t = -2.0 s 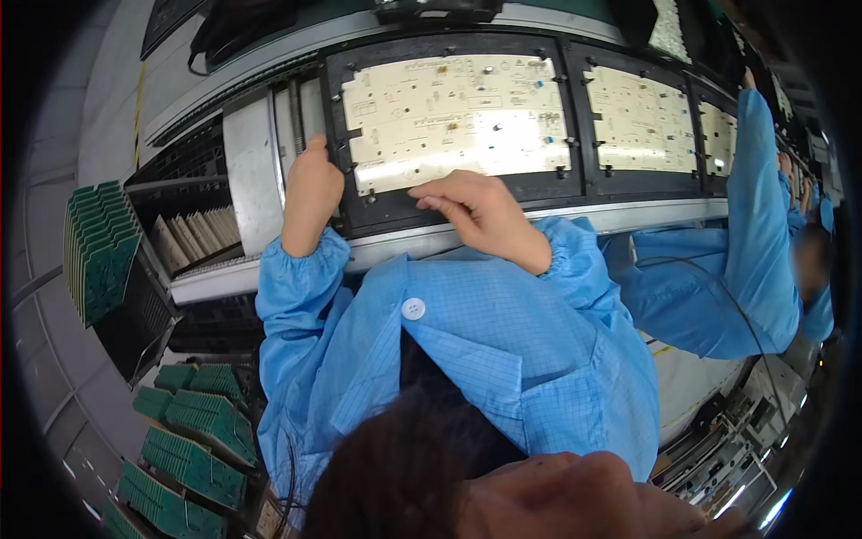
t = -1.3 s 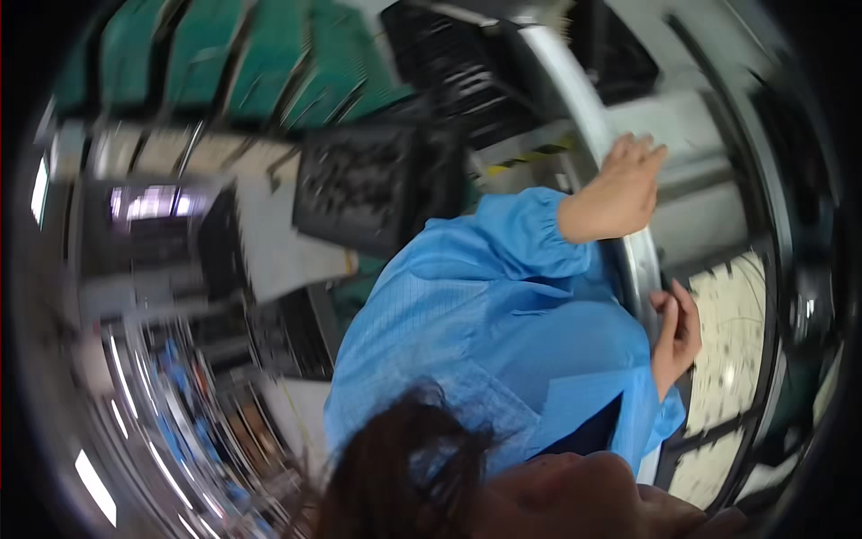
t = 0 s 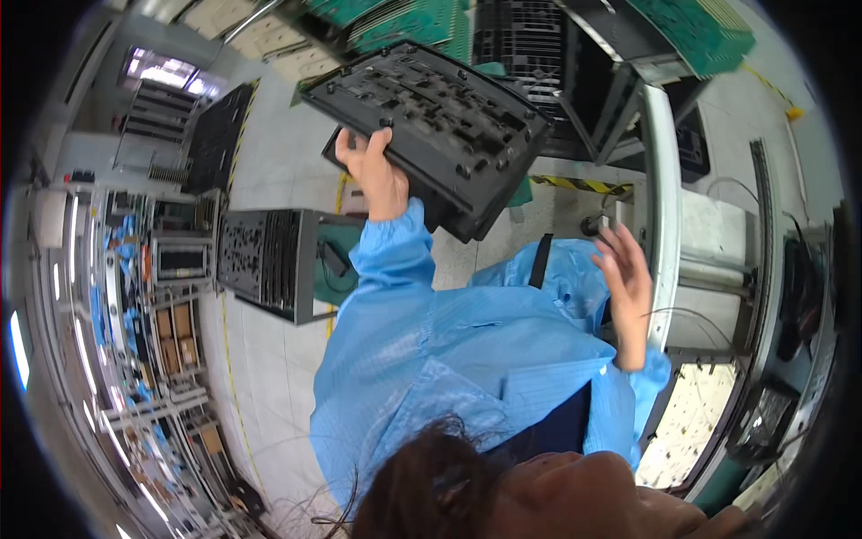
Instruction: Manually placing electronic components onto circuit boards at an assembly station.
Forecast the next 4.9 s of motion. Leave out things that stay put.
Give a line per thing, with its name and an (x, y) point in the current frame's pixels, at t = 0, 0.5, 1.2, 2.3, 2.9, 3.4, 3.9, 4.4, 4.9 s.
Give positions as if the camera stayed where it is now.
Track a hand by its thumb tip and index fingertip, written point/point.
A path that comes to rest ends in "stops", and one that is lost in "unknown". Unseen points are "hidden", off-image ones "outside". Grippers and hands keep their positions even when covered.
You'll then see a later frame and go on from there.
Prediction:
black carrier pallet: (428, 119) (693, 187) (713, 230) (696, 255) stops
cream circuit board: hidden hidden hidden outside outside (717, 7) (728, 255) (720, 262) (714, 263)
left hand: (386, 130)/(348, 125) (502, 19)/(559, 24) (705, 106)/(682, 111) (714, 36)/outside (703, 26)/outside (685, 8)/outside (761, 149)/(777, 154) (723, 162)/(736, 165) (703, 165)/(711, 170)
right hand: (607, 256)/(617, 225) (683, 304)/(714, 276) (697, 307)/(708, 304) (706, 391)/(726, 394) (700, 400)/(710, 393) (700, 401)/(712, 392) (757, 358)/(778, 373) (738, 351)/(756, 355) (735, 353)/(751, 354)

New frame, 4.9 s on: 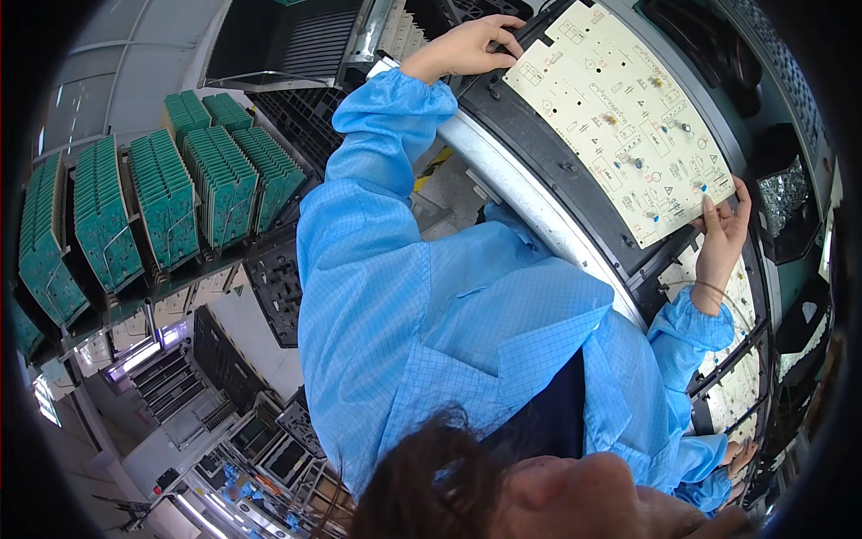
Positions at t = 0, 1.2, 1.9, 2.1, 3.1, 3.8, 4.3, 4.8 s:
cream circuit board: (620, 119) (598, 130) (595, 131) (601, 133) stops
left hand: (513, 61)/(525, 54) (592, 166)/(615, 133) (595, 174)/(623, 135) (557, 175)/(579, 159) (603, 225)/(624, 216) (603, 156)/(620, 151) (505, 114)/(495, 99) (507, 103)/(506, 90)
right hand: (710, 197)/(729, 176) (669, 235)/(667, 206) (694, 186)/(697, 182) (715, 173)/(719, 168) (656, 238)/(660, 233) (652, 253)/(667, 232) (655, 247)/(657, 233) (654, 243)/(652, 231)

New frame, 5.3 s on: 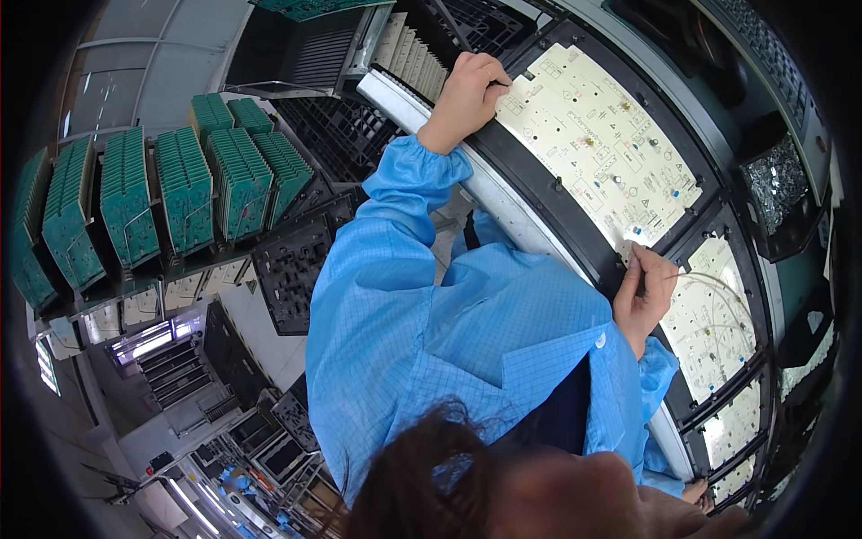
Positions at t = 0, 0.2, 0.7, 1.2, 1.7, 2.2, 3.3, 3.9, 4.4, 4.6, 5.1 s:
cream circuit board: (598, 147) (598, 147) (598, 147) (598, 147) (598, 147) (598, 147) (586, 142) (602, 168) stops
small metal components: hidden hidden hidden hidden hidden hidden hidden (728, 125) (730, 126) (668, 159) (676, 189)
left hand: (504, 88)/(505, 81) (516, 83)/(519, 72) (548, 48)/(552, 44) (578, 48)/(580, 42) (640, 102)/(634, 84) (631, 100)/(624, 85) (535, 53)/(511, 59) (517, 35)/(509, 53) (507, 36)/(501, 50) (505, 34)/(499, 48) (625, 126)/(631, 120)
right hand: (640, 259)/(638, 246) (638, 259)/(637, 246) (640, 263)/(642, 251) (641, 266)/(644, 256) (639, 262)/(641, 253) (626, 257)/(631, 246) (642, 240)/(653, 218) (724, 125)/(732, 119) (730, 126)/(731, 125) (671, 160)/(673, 159) (679, 193)/(678, 190)

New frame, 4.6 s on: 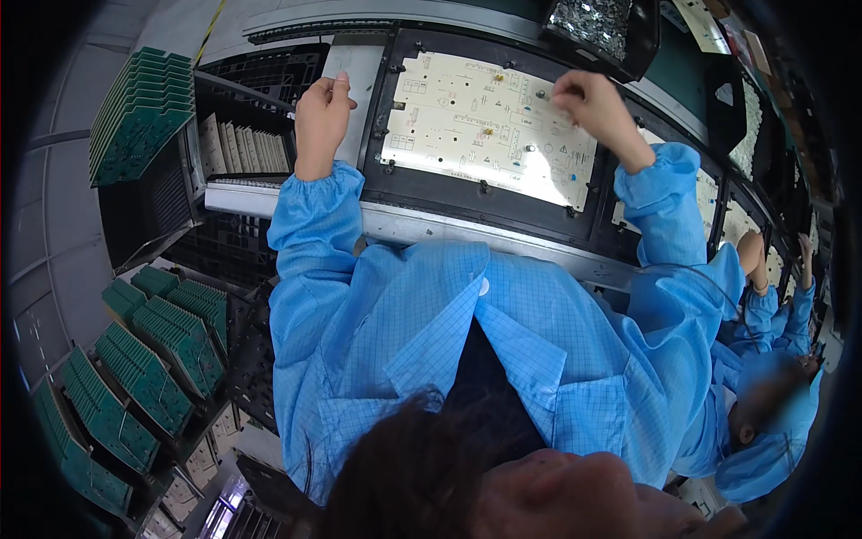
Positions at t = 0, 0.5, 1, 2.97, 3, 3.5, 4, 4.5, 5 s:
small metal components: (554, 96) (576, 117) (615, 163) (591, 104) (590, 104) (590, 105) (594, 114) (632, 147) (626, 139)
left hand: (344, 75)/(344, 90) (505, 96)/(506, 86) (542, 113)/(549, 108) (558, 113)/(555, 107) (558, 112)/(554, 105) (555, 93)/(553, 85) (574, 91)/(574, 86) (580, 100)/(579, 100) (582, 103)/(580, 97)
right hand: (557, 95)/(558, 93) (581, 118)/(577, 116) (618, 169)/(614, 159) (594, 103)/(606, 88) (594, 103)/(607, 88) (592, 105)/(602, 88) (597, 117)/(597, 114) (640, 149)/(638, 145) (635, 142)/(632, 133)

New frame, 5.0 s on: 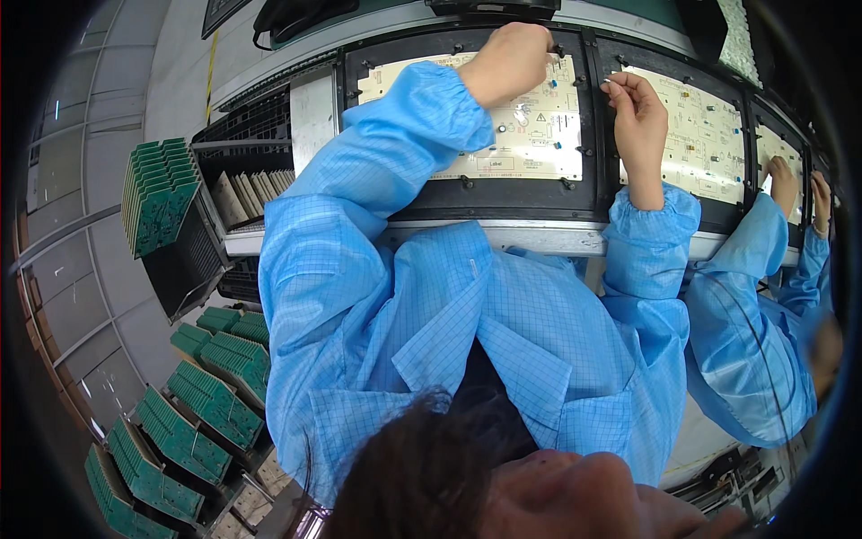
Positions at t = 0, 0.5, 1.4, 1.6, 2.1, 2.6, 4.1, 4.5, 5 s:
small metal components: (606, 82) (571, 56) (563, 74) (532, 109) (618, 101) (623, 94) (540, 119) (628, 110) (624, 114)
left hand: (541, 59)/(538, 53) (509, 89)/(510, 88) (483, 109)/(490, 102) (494, 119)/(500, 114) (559, 117)/(558, 111) (559, 125)/(563, 123) (514, 97)/(518, 93) (564, 113)/(565, 107) (566, 121)/(568, 117)
right hand: (616, 82)/(611, 73) (575, 54)/(582, 39) (568, 73)/(573, 63) (541, 106)/(545, 101) (622, 101)/(623, 99) (624, 103)/(625, 93) (554, 116)/(552, 108) (630, 112)/(630, 109) (627, 116)/(628, 112)

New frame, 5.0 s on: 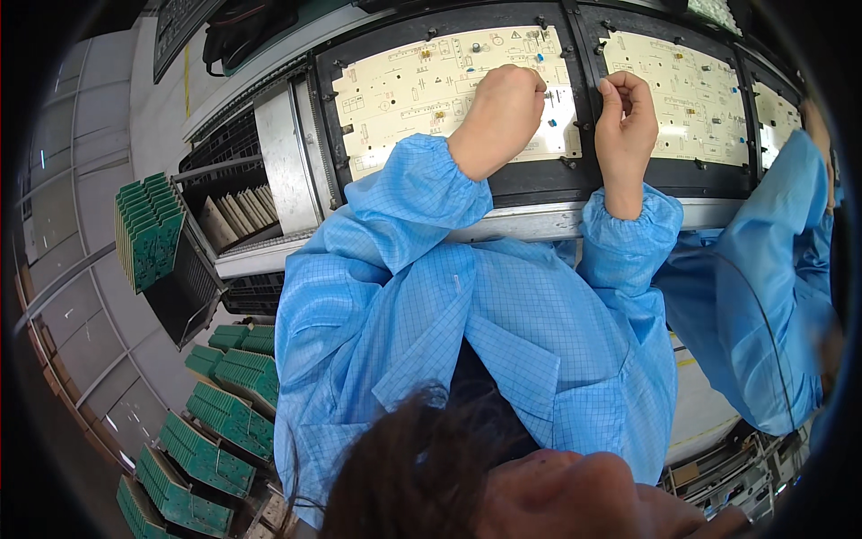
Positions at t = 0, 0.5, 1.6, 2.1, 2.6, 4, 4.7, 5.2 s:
black carrier pallet: (454, 105) (454, 105) (447, 102) (453, 106) (437, 102) stops
cream circuit board: (454, 96) (454, 96) (446, 97) (447, 106) (436, 103) stops
black carrier pallet: hidden hidden hidden (342, 365) (342, 365) (227, 216) (273, 164) (257, 187)
small metal components: (602, 81) (570, 84) hidden hidden hidden hidden hidden hidden
left hand: (536, 97)/(539, 93) (521, 92)/(523, 74) (332, 172)/(337, 153) (389, 143)/(375, 131) (344, 402)/(353, 427) (179, 369)/(181, 309) (200, 203)/(221, 206) (221, 187)/(229, 195)
right hand: (605, 84)/(606, 79) (576, 89)/(578, 77) (545, 109)/(543, 89) (426, 130)/(406, 108) (369, 160)/(345, 164) (317, 200)/(296, 159) (342, 156)/(332, 114) (325, 156)/(298, 113)

